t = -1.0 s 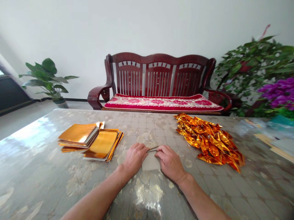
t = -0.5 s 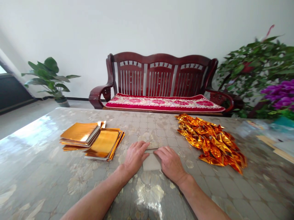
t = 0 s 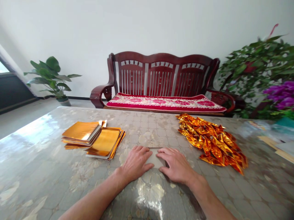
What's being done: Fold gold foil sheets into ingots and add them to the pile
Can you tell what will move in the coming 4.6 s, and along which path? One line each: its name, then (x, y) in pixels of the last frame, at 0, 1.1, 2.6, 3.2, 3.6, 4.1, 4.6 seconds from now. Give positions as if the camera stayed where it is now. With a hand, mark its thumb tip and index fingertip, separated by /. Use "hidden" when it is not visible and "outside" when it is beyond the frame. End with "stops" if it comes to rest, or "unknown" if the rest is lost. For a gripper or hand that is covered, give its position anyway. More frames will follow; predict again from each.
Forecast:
gold foil sheet: (154, 158) (154, 152) stops
left hand: (153, 166)/(152, 156) (148, 151)/(147, 152) (143, 150)/(143, 152) stops
right hand: (160, 165)/(156, 157) (161, 150)/(160, 153) (163, 149)/(160, 148) (164, 148)/(162, 145) (164, 150)/(162, 145) stops

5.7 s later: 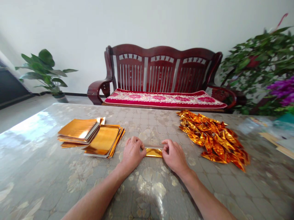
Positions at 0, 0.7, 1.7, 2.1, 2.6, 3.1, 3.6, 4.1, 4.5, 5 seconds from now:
left hand: (142, 149)/(143, 149) (153, 157)/(157, 156) (148, 176)/(153, 157) (145, 177)/(149, 158) (146, 157)/(154, 154) (149, 153)/(152, 154) (151, 153)/(149, 157) (147, 149)/(147, 147) (146, 149)/(146, 151) (147, 148)/(146, 151)
right hand: (166, 150)/(162, 144) (163, 150)/(161, 151) (157, 153)/(158, 151) (163, 150)/(163, 149) (156, 155)/(154, 153) (158, 153)/(157, 156) (156, 154)/(156, 154) (155, 152)/(156, 155) stops

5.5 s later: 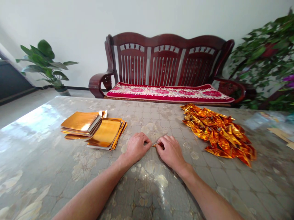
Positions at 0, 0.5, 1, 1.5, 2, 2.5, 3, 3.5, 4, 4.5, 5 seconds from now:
left hand: (150, 142)/(149, 145) (150, 142)/(148, 145) (151, 143)/(149, 144) (149, 143)/(148, 141) (143, 149)/(151, 150) (150, 153)/(154, 147) (151, 155)/(153, 151) (151, 154)/(153, 151) (152, 154)/(153, 151) (154, 153)/(155, 151) (158, 159)/(161, 156)
right hand: (158, 144)/(159, 146) (159, 144)/(158, 145) (159, 144)/(158, 146) (158, 144)/(159, 145) (158, 144)/(158, 146) (158, 144)/(159, 146) (161, 142)/(163, 147) (161, 142)/(163, 147) (160, 143)/(162, 143) (161, 144)/(162, 143) (166, 144)/(165, 141)

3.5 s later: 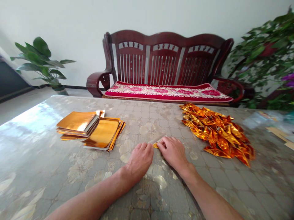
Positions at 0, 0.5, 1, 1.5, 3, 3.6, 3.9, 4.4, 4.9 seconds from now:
gold foil sheet: (155, 145) (155, 145) (157, 143) (159, 144) (161, 145) (161, 146) (160, 147) (160, 150) (159, 150)
left hand: (150, 155)/(151, 151) (150, 154)/(152, 151) (153, 154)/(154, 152) (157, 159)/(159, 156) (159, 154)/(162, 149) (159, 155)/(163, 149) (160, 154)/(162, 148) (159, 155)/(160, 149) (159, 155)/(158, 149)
right hand: (160, 142)/(162, 147) (159, 143)/(161, 144) (159, 144)/(160, 143) (165, 144)/(164, 141) (166, 138)/(167, 138) (163, 139)/(162, 139) (162, 139)/(160, 140) (161, 140)/(158, 141) (159, 141)/(157, 141)

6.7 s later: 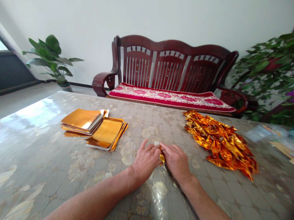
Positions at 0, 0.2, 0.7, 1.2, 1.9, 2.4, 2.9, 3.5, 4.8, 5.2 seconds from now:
right hand: (164, 149)/(160, 145) (165, 149)/(160, 144) (166, 149)/(161, 144) (167, 147)/(159, 143) (164, 149)/(158, 147) (162, 149)/(157, 147) (162, 149)/(157, 146) (171, 146)/(165, 142) (173, 149)/(167, 143) (168, 152)/(159, 150)

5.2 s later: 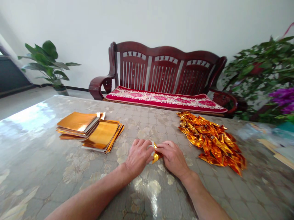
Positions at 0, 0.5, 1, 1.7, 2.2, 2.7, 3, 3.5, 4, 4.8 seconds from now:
left hand: (154, 156)/(153, 152) (151, 161)/(151, 160) (148, 156)/(150, 156) (149, 149)/(151, 140) (149, 149)/(149, 146) (149, 147)/(148, 149) (151, 153)/(147, 154) (153, 163)/(152, 153) (155, 169)/(151, 154) (154, 168)/(152, 153)
right hand: (162, 151)/(154, 150) (161, 152)/(156, 153) (160, 153)/(155, 155) (158, 149)/(158, 144) (157, 150)/(158, 148) (158, 149)/(159, 151) (158, 150)/(160, 155) (157, 151)/(159, 153) (157, 152)/(157, 156) (156, 154)/(156, 161)

